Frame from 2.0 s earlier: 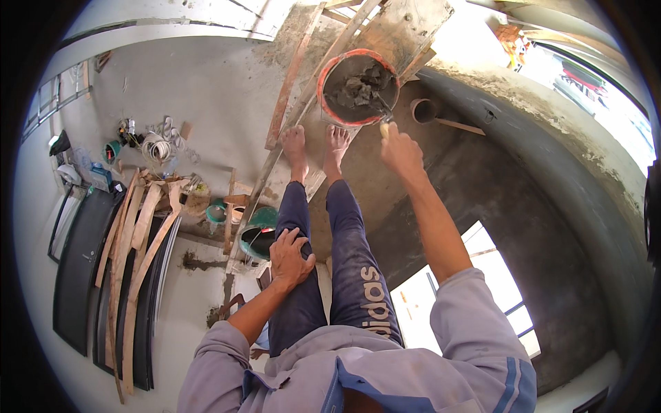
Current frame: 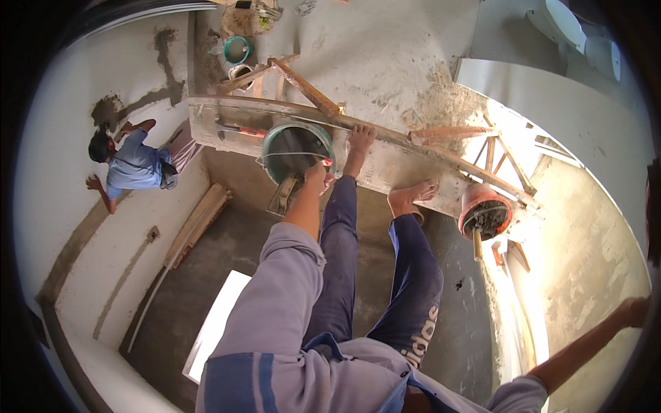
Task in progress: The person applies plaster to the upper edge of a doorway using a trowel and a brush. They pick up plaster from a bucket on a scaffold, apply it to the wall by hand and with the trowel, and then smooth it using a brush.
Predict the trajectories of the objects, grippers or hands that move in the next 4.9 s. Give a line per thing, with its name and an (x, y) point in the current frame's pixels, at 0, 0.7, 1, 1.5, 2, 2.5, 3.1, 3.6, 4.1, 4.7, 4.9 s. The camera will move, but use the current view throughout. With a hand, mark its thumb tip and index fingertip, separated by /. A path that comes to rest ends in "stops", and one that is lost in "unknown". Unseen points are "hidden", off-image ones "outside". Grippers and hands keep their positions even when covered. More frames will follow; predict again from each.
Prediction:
wide paintbrush with wooden handle: (321, 163) (302, 179) (301, 174) (482, 210) (497, 233) (427, 152) (291, 160) (283, 166) (336, 160) (478, 208) (494, 222)
left hand: (323, 164)/(327, 168) (304, 187)/(298, 187) (294, 197)/(292, 201) (468, 217)/(467, 209) (489, 237)/(486, 230) (420, 178)/(406, 176) (294, 167)/(288, 171) (278, 176)/(281, 182) (329, 191)/(327, 190) (488, 226)/(487, 220) (495, 240)/(494, 234)

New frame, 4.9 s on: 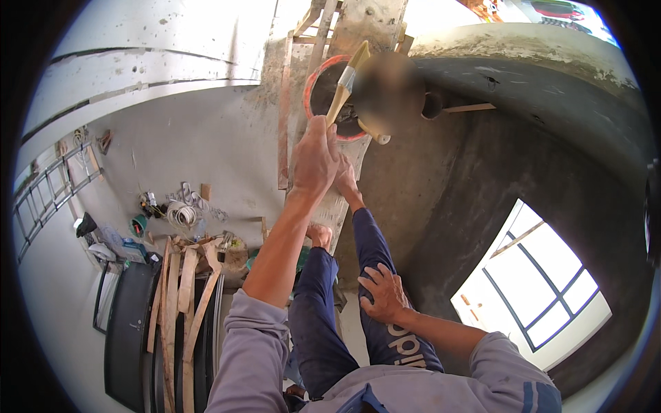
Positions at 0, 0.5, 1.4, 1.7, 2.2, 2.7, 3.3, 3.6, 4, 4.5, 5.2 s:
steel trowel with wooden handle: (374, 131) (374, 131) (378, 133) (358, 120) (362, 107) (372, 114) (385, 120) (380, 125) (372, 105) (366, 111) (381, 117)
wide paintbrush with wooden handle: (345, 83) (262, 195) (300, 271) stops
left hand: (337, 125)/(328, 129) (272, 229)/(271, 227) (310, 290)/(309, 289) (303, 285)/(300, 282) (337, 312)/(323, 299) (333, 308)/(323, 300) (325, 307)/(317, 301) (321, 307)/(312, 299) (321, 306)/(313, 299) (322, 306)/(313, 299) (329, 304)/(319, 297)
right hand: (367, 297)/(364, 276) (377, 172)/(381, 141) (388, 125)/(385, 136) (357, 125)/(361, 132) (360, 112)/(360, 119) (388, 138)/(387, 128) (390, 153)/(394, 136) (379, 154)/(385, 139) (350, 127)/(365, 113) (375, 134)/(385, 127) (385, 127)/(396, 125)

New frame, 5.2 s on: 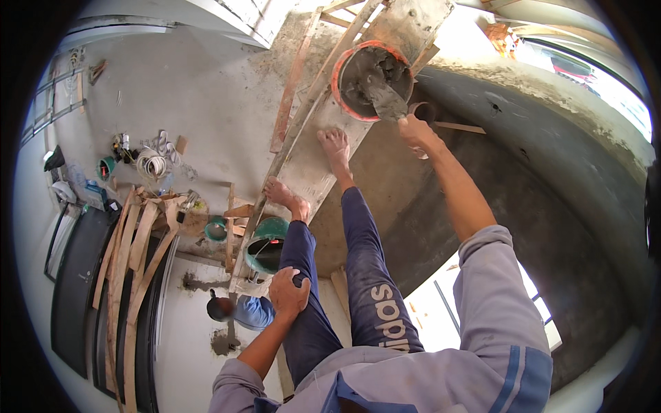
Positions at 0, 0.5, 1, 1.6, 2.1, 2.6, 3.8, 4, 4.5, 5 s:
steel trowel with wooden handle: (396, 113) (384, 110) (399, 114) (401, 124) (422, 99) (404, 96) (394, 115) (390, 117) (407, 119) (396, 112)
wide paintbrush with wooden handle: (275, 241) (275, 241) (275, 241) (275, 241) (275, 241) (285, 252) (335, 133) (352, 102) (356, 94) (314, 145)
left hand: (304, 281)/(295, 272) (306, 283)/(297, 275) (305, 281)/(296, 274) (306, 280)/(296, 273) (295, 283)/(298, 282) (284, 243)/(288, 243) (320, 177)/(315, 176) (339, 132)/(331, 132) (344, 131)/(336, 134) (308, 184)/(305, 188)
right hand: (399, 122)/(407, 124) (386, 120)/(385, 125) (415, 117)/(401, 123) (411, 135)/(417, 142) (434, 106)/(439, 99) (413, 109)/(416, 98) (395, 141)/(402, 129) (391, 146)/(397, 135) (409, 151)/(417, 137) (397, 123)/(399, 122)

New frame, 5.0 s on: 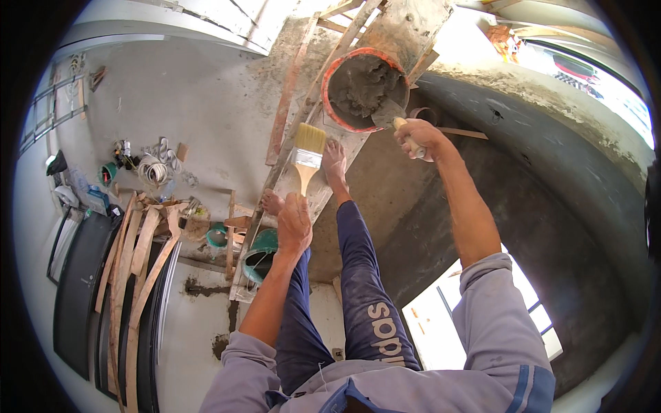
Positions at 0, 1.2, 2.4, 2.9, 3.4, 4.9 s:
steel trowel with wooden handle: (396, 121) (397, 116) (407, 116) (408, 121) (400, 134) (394, 112)
wide paintbrush with wooden handle: (307, 160) (313, 167) (293, 200) (302, 191) (311, 188) (313, 167)
left hand: (303, 198)/(301, 201) (306, 206)/(303, 206) (295, 233)/(296, 230) (300, 227)/(302, 222) (307, 224)/(306, 222) (306, 207)/(308, 207)
right hand: (397, 133)/(399, 131) (413, 124)/(400, 130) (414, 146)/(420, 135) (407, 150)/(414, 141) (407, 156)/(409, 157) (409, 116)/(394, 126)

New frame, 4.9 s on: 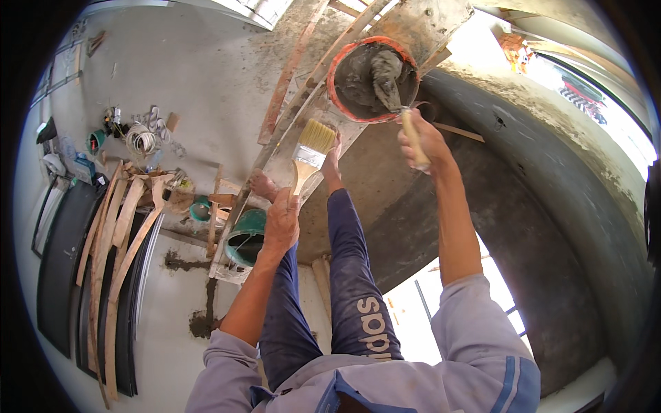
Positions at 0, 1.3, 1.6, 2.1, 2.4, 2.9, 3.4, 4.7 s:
steel trowel with wooden handle: (399, 107) (410, 108) (407, 104) (389, 111) (390, 122) (396, 126) (382, 122) (404, 105)
wide paintbrush with wooden handle: (309, 157) (263, 255) (259, 271) (356, 119) (366, 100) (334, 112) (274, 161) (283, 197)
left hand: (296, 196)/(298, 195) (266, 268)/(273, 271) (267, 293)/(274, 296) (326, 158)/(319, 157) (344, 136)/(333, 138) (312, 154)/(308, 158) (265, 203)/(265, 201) (275, 231)/(278, 232)
right hand: (414, 115)/(397, 123) (400, 121)/(408, 116) (401, 122)/(407, 119) (384, 136)/(395, 122) (384, 149)/(394, 136) (383, 155)/(392, 147) (376, 142)/(385, 133) (411, 130)/(414, 135)

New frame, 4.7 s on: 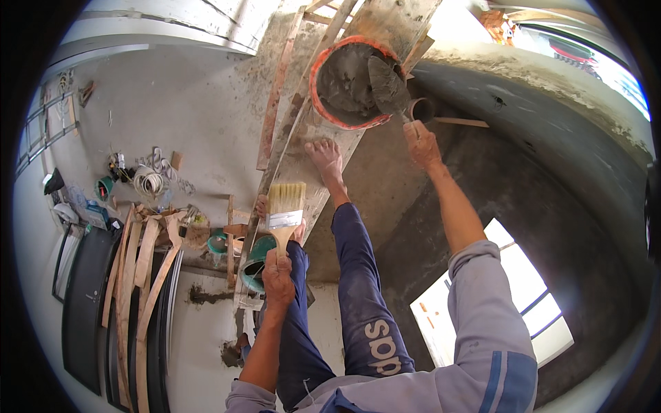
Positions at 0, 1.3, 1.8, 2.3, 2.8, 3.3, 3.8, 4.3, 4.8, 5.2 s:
steel trowel with wooden handle: (396, 101) (407, 110) (432, 118) (396, 122) (403, 116) (391, 112) (373, 118) (395, 125) (398, 120) (405, 119)
wide paintbrush with wooden handle: (285, 219) (245, 251) (267, 252) (318, 156) (328, 99) (247, 248) (285, 293) (279, 268) (283, 286) (263, 239)
left hand: (282, 255)/(287, 255) (246, 280)/(249, 284) (269, 288)/(270, 287) (309, 206)/(304, 203) (320, 135)/(311, 139) (259, 282)/(261, 283) (295, 307)/(300, 308) (281, 273)/(286, 275) (294, 297)/(304, 296) (272, 276)/(273, 270)
right hand: (407, 126)/(413, 131) (420, 128)/(422, 119) (431, 153)/(438, 144) (385, 161)/(399, 152) (395, 149)/(400, 144) (399, 124)/(407, 126) (382, 120)/(379, 124) (419, 133)/(419, 140) (414, 130)/(417, 133) (412, 137)/(413, 136)

